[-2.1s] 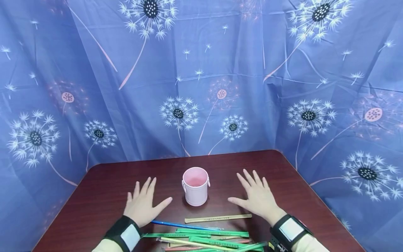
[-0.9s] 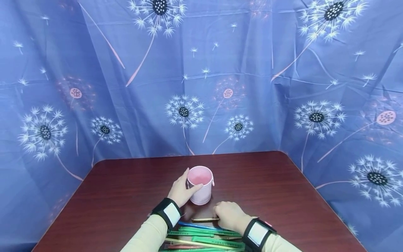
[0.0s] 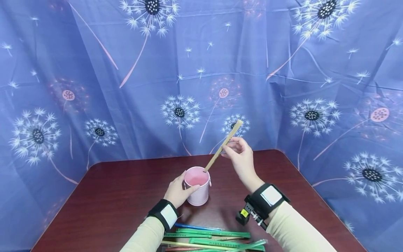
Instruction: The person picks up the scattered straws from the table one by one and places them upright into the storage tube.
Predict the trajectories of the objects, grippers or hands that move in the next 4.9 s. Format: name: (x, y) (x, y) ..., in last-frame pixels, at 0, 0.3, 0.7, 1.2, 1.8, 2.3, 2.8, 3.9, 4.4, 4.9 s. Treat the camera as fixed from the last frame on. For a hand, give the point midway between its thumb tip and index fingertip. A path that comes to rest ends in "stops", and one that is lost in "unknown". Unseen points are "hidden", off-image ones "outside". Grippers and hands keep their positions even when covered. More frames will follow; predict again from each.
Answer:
tan paper-wrapped straw: (224, 146) (212, 162) (209, 171) (208, 173) (203, 164) stops
blue straw: (190, 227) (190, 227) (190, 227) (190, 227) (190, 227) (186, 228) (183, 206) (185, 178) (177, 172) (156, 161)
left hand: (194, 178) (194, 178) (194, 178) (194, 178) (193, 178) (193, 178) (191, 174) (178, 165) (171, 160) (148, 152)
right hand: (226, 146) (218, 158) (215, 169) (213, 174) (213, 220) (214, 231) (214, 220) (205, 204) (207, 191) (201, 177)

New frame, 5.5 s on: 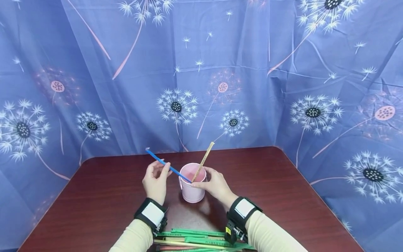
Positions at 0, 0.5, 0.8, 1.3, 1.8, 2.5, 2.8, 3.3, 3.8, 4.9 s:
green paper-wrapped straw: (204, 232) (204, 232) (204, 232) (206, 233) (209, 225) (201, 178) (200, 171) (207, 165) (220, 148) (207, 167)
left hand: (169, 162) (177, 172) (186, 187) (195, 234) (194, 227) (187, 193) (192, 186) (193, 180) (187, 175) (188, 175)
right hand: (198, 176) (198, 176) (198, 176) (198, 177) (198, 176) (215, 154) (208, 161) (213, 159) (226, 143) (210, 164)

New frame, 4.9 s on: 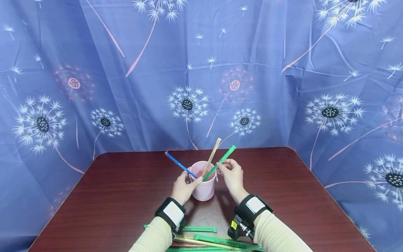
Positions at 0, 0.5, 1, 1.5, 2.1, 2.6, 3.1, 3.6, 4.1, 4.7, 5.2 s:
green paper-wrapped straw: (186, 229) (186, 229) (186, 229) (187, 227) (192, 201) (197, 180) (194, 176) (184, 166) (175, 158) (185, 169) (191, 174)
left hand: (198, 174) (198, 173) (197, 173) (197, 173) (187, 168) (179, 163) (191, 165) (182, 156) (174, 150) (184, 163) (191, 171)
right hand: (221, 163) (220, 172) (200, 225) (206, 233) (220, 208) (215, 196) (208, 195) (211, 184) (211, 178) stops

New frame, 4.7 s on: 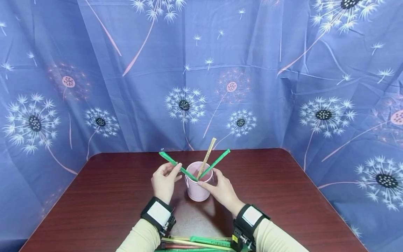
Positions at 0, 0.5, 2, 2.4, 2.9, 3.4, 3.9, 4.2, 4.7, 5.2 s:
green paper-wrapped straw: (183, 170) (188, 174) (191, 167) stops
green paper-wrapped straw: (220, 242) (220, 242) (216, 236) (214, 205) (206, 180) (216, 166) (232, 151) (230, 154) (219, 162) (215, 168)
left hand: (181, 164) (187, 172) (199, 228) (186, 202) (182, 186) (191, 184) (193, 177) (198, 175) (197, 176) unknown
right hand: (207, 176) (207, 176) (208, 175) (212, 174) (224, 162) (226, 159) (246, 143) (243, 145) (231, 153) (225, 162)

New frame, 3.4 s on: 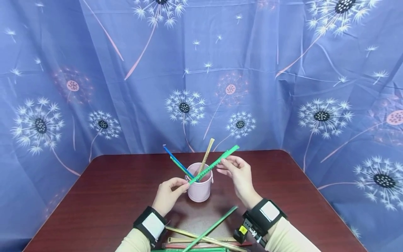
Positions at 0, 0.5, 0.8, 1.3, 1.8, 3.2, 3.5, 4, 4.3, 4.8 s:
green paper-wrapped straw: (213, 165) (230, 151) (228, 154) (218, 162) (214, 168) stops
green straw in clear wrapper: (210, 230) (210, 230) (210, 230) (210, 230) (210, 230) (210, 230) (215, 228) (218, 205) (211, 184) (202, 178)
left hand: (190, 184) (193, 178) (197, 175) (197, 177) unknown
right hand: (225, 159) (244, 143) (242, 146) (230, 154) (224, 163) (219, 227) (221, 234) (228, 210) (221, 194) (207, 189)

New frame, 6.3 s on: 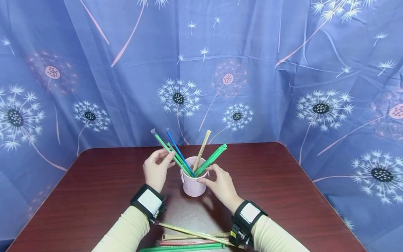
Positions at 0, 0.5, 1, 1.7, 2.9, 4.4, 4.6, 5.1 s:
yellow straw in clear wrapper: (201, 235) (201, 235) (204, 236) (204, 233) (207, 172) (236, 155) (241, 151) (228, 156)
left hand: (174, 151) (179, 159) (197, 228) (192, 231) (194, 188) (188, 170) stops
right hand: (204, 175) (204, 176) (204, 176) (204, 176) (219, 159) (254, 140) (257, 138) (243, 144)

